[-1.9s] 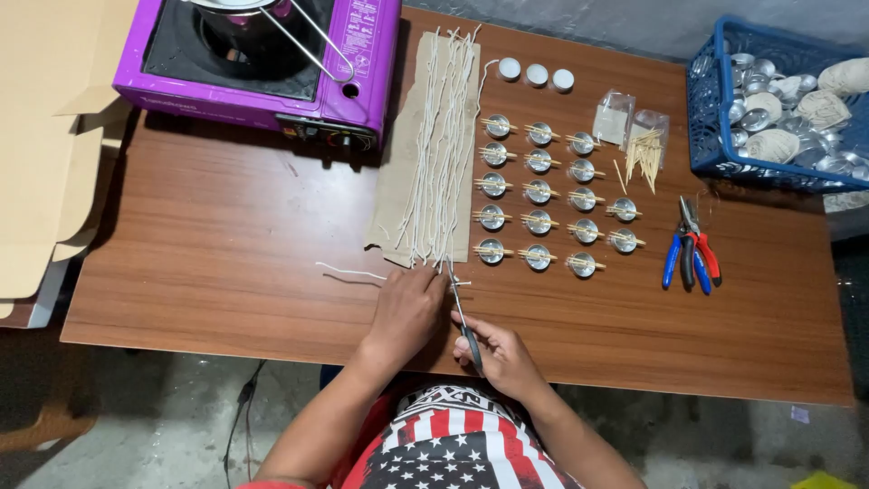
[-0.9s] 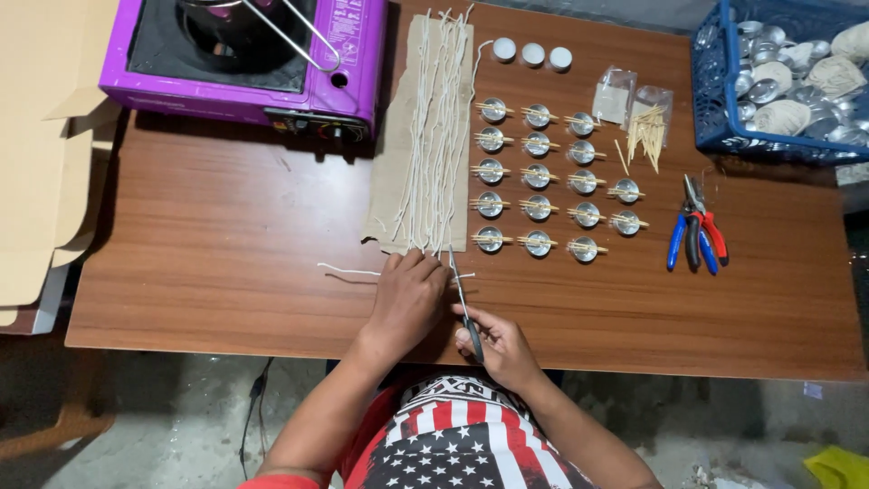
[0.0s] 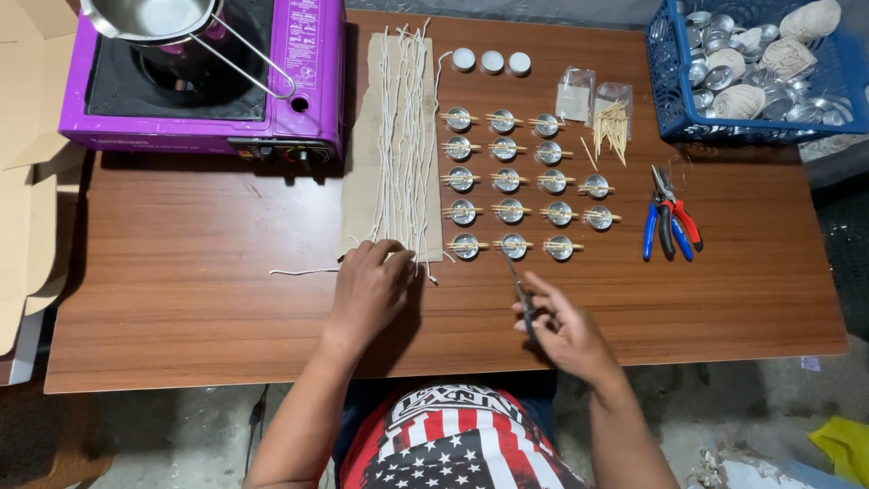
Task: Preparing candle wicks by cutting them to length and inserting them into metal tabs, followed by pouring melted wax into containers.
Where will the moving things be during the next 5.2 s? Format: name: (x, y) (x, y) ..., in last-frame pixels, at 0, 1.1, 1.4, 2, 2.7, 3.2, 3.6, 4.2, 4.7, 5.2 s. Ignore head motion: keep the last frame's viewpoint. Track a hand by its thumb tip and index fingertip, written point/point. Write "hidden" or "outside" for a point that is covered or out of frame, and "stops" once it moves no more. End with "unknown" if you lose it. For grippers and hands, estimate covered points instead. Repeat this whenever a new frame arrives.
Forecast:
black-handled scissors: (524, 302) (723, 205) (715, 203) stops
pair of wooden toothpicks: hidden hidden hidden hidden (623, 154) (624, 164) (474, 238) (460, 240) stops
left hand: (409, 265)/(413, 257) (437, 280)/(439, 280) (453, 282)/(442, 283) (450, 270)/(447, 266) (429, 251)/(429, 246) (431, 247)/(431, 242) (465, 232)/(466, 223) (455, 230)/(452, 224) (454, 233)/(449, 218) (448, 231)/(442, 220)
right hand: (527, 328)/(532, 272) (728, 226)/(747, 213) (713, 230)/(738, 203) (643, 169)/(653, 153) (630, 157)/(649, 136) (640, 177)/(649, 150) (485, 249)/(490, 208) (467, 248)/(476, 210) (470, 259)/(477, 214) (468, 256)/(478, 210)

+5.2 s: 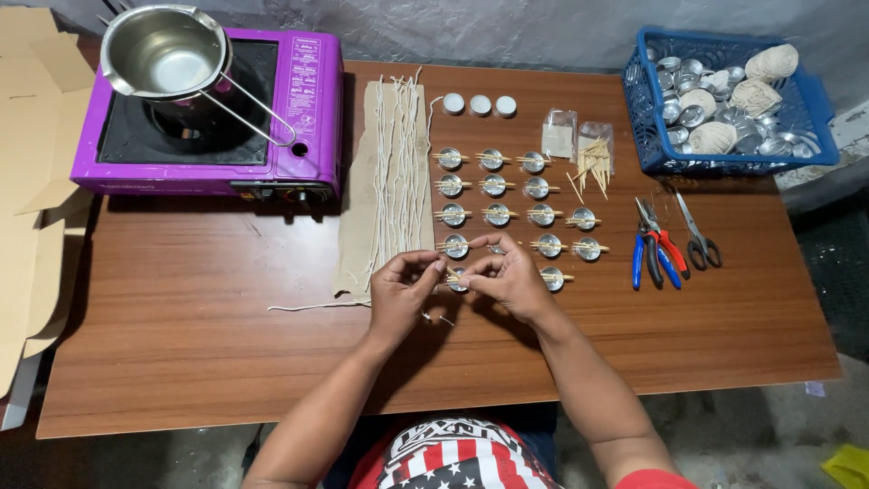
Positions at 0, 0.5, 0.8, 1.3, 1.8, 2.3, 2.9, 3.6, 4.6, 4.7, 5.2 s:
pair of wooden toothpicks: (452, 274) (457, 281) (445, 273) (448, 263) (439, 263) (437, 258) (407, 254) (419, 256) (431, 261) (435, 265) (447, 269)
thin copper wire: hidden hidden hidden (684, 192) (565, 226) (473, 255) (489, 254) (481, 268) (451, 273) (448, 273) (448, 284)
left hand: (442, 265)/(437, 255) (450, 292)/(449, 286) (439, 275)/(439, 272) (440, 268)/(441, 266) (437, 269)/(438, 266) (433, 273)/(435, 268) (404, 257)/(409, 252) (418, 265)/(416, 257) (428, 267)/(428, 260) (434, 269)/(432, 261) (440, 276)/(438, 267)
right hand: (462, 290)/(471, 245) (473, 291)/(471, 255) (671, 198)/(677, 189) (685, 196)/(705, 178) (563, 230)/(592, 185) (471, 267)/(483, 223) (492, 260)/(506, 223) (477, 278)/(492, 244) (454, 274)/(472, 242) (453, 273)/(469, 244) (448, 279)/(466, 245)

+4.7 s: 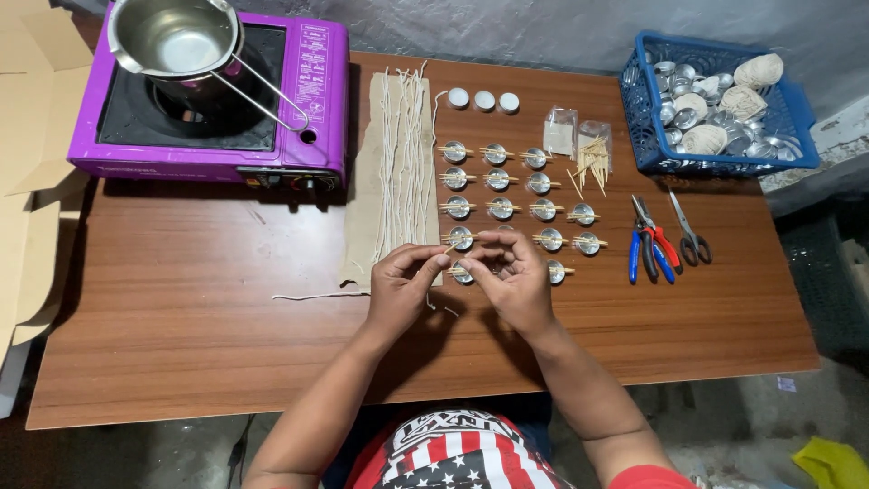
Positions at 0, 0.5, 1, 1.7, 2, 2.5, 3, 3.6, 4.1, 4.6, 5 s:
pair of wooden toothpicks: (447, 251) (459, 255) (460, 264) (465, 266) (463, 269) (467, 270) (471, 268) (468, 270) (466, 266) (467, 278) (469, 291)
thin copper wire: (460, 259) (460, 270) (461, 290) (465, 294) (463, 297) (466, 298) (468, 283) (463, 289) (463, 297) (478, 311) (480, 319)
left hand: (446, 256)/(444, 248) (452, 262)/(450, 253) (453, 268)/(453, 260) (458, 271)/(458, 262) (454, 274)/(454, 268) (459, 274)/(460, 266) (462, 274)/(461, 266) (463, 271)/(463, 266) (457, 272)/(460, 264) (459, 276)/(461, 268) (462, 291)/(463, 284)
right hand: (466, 259)/(481, 230) (460, 265)/(478, 231) (462, 282)/(478, 241) (465, 276)/(489, 236) (459, 279)/(486, 237) (465, 283)/(494, 243) (467, 282)/(507, 261) (467, 286)/(503, 275) (472, 284)/(515, 263) (467, 289)/(484, 257) (465, 299)/(465, 266)

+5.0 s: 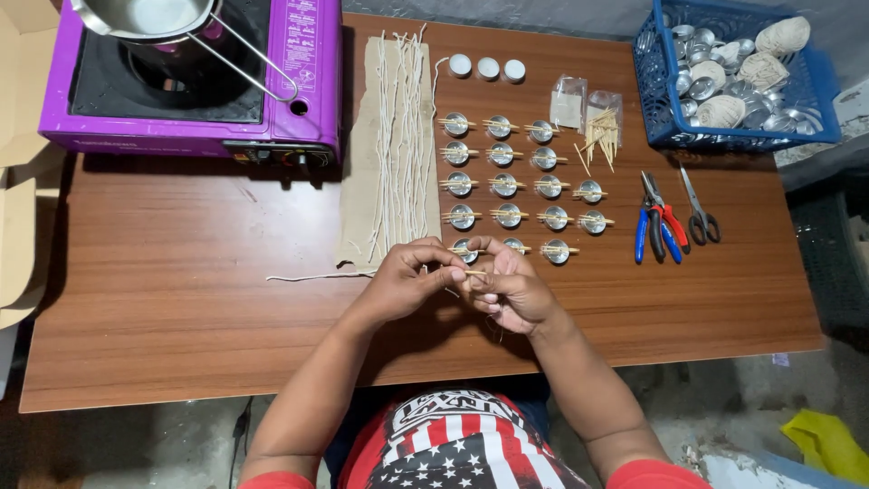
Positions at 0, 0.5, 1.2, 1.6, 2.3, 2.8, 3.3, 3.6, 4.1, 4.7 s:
pair of wooden toothpicks: (471, 273) (472, 277) (470, 275) (473, 280) (475, 271) (477, 272) (477, 254) (480, 252) (476, 252) (477, 293)
thin copper wire: (482, 302) (486, 302) (478, 306) (469, 301) (476, 297) (484, 299) (473, 280) (480, 267) (474, 271) (473, 290)
left hand: (463, 273)/(465, 265) (466, 281)/(465, 275) (463, 275)/(462, 274) (466, 281)/(465, 282) (467, 273)/(471, 266) (471, 279)/(472, 274) (469, 261)/(468, 247) (472, 260)/(469, 251) (472, 258)/(471, 252) (470, 293)/(469, 289)
right hand: (467, 281)/(467, 246) (471, 278)/(480, 239) (477, 285)/(488, 243) (469, 285)/(472, 258) (471, 279)/(487, 223) (472, 284)/(481, 229) (475, 267)/(515, 225) (478, 265)/(531, 247) (472, 269)/(515, 264) (483, 288)/(502, 230)

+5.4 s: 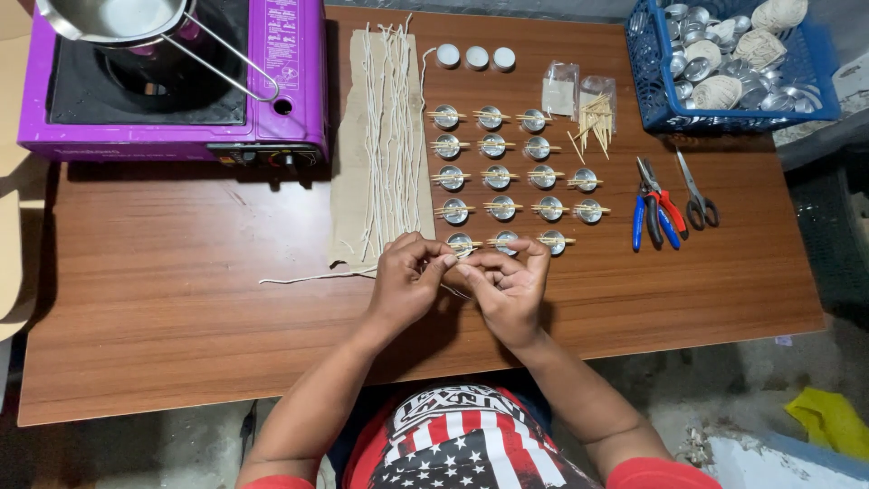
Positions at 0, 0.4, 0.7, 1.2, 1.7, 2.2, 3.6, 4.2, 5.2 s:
blue-handled wire cutters: (649, 215) (649, 215) (649, 215) (649, 215) (649, 215) (649, 215) (649, 215) (651, 211) (671, 209)
pair of wooden toothpicks: (460, 257) (468, 268) (471, 287) (458, 263) (472, 280) (464, 278) (425, 221) (409, 218) (430, 219)
thin copper wire: (458, 274) (464, 284) (467, 287) (457, 268) (466, 281) (461, 279) hidden hidden (439, 210)
left hand: (453, 258)/(452, 257) (459, 270)/(458, 268) (461, 289)/(458, 287) (450, 264)/(449, 261) (462, 283)/(461, 281) (450, 287)/(446, 286) (420, 228)/(421, 224) (406, 222)/(402, 217) (436, 225)/(432, 216)
right hand: (463, 267)/(509, 241) (469, 271)/(512, 241) (475, 275)/(490, 251) (467, 265)/(493, 250) (471, 280)/(509, 258) (471, 273)/(484, 270) (702, 213)/(723, 194) (653, 212)/(676, 185) (657, 214)/(693, 193)

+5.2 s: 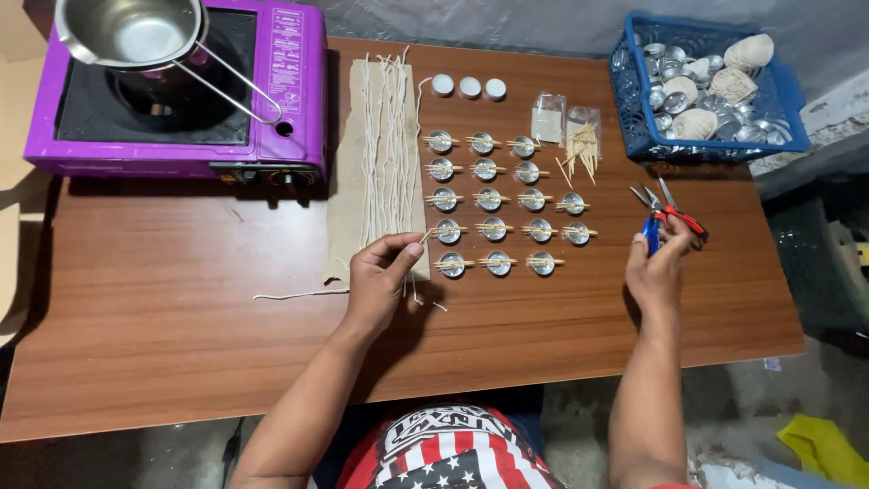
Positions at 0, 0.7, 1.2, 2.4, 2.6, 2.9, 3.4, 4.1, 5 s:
blue-handled wire cutters: (653, 234) (454, 291) (452, 289) (586, 228) (640, 229) (635, 230) (634, 238) stops
pair of wooden toothpicks: (424, 239) (425, 241) (426, 243) (423, 245) (428, 247) (433, 245) (443, 254) (452, 267) (455, 262)
thin copper wire: (432, 231) (433, 234) (434, 236) (600, 206) hidden hidden hidden hidden hidden
left hand: (429, 245)/(425, 236) (421, 248)/(419, 238) (424, 251)/(422, 242) (429, 254)/(426, 244) (433, 257)/(431, 247) (428, 255)/(426, 248) (442, 265)/(439, 256) (449, 273)/(451, 262) (449, 266)/(449, 260)
right hand: (641, 238)/(674, 219) (467, 282)/(457, 259) (463, 281)/(459, 258) (581, 229)/(614, 220) (632, 228)/(662, 218) (620, 232)/(655, 216) (642, 232)/(664, 226) (461, 264)/(464, 233) (463, 261)/(483, 233)

